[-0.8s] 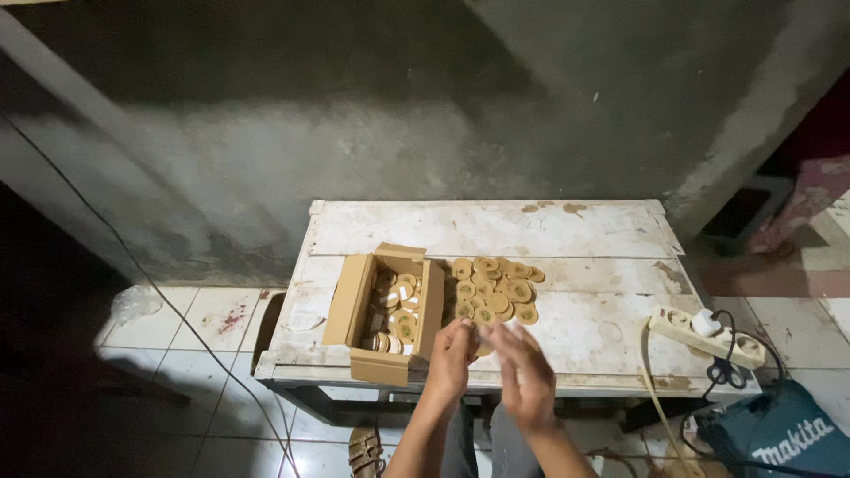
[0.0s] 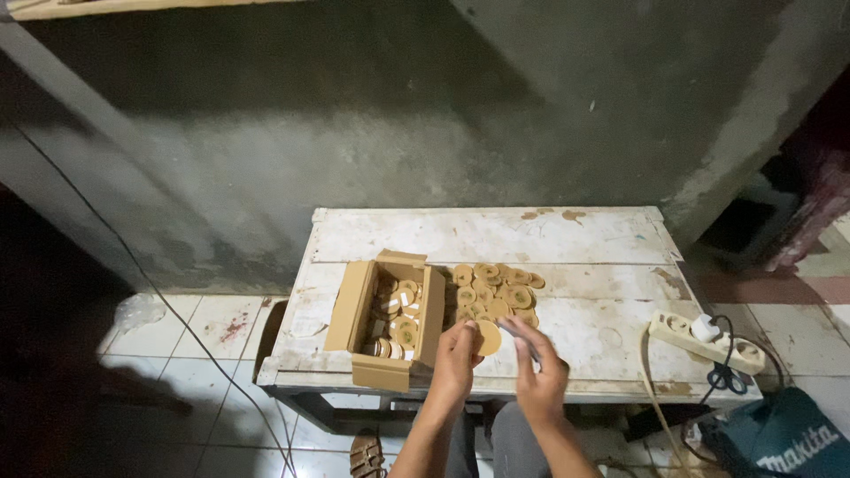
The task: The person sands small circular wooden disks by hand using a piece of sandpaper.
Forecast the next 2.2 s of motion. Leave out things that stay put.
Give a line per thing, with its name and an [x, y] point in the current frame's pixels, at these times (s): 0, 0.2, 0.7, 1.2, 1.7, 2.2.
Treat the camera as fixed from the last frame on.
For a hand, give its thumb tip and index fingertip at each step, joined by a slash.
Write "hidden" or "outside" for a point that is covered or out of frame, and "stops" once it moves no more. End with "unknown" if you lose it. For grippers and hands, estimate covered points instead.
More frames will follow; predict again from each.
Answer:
dark gray sandpaper piece: [518, 335] [531, 333] [525, 331] [527, 344] [507, 360] [491, 363]
left hand: [472, 323]/[469, 343] [472, 320]/[465, 346] [481, 325]/[481, 352] [481, 329]/[485, 352] [476, 329]/[474, 357] [465, 321]/[465, 343]
right hand: [515, 341]/[515, 321] [525, 337]/[539, 324] [517, 341]/[526, 342] [518, 346]/[519, 344] [503, 358]/[497, 342] [495, 378]/[485, 342]

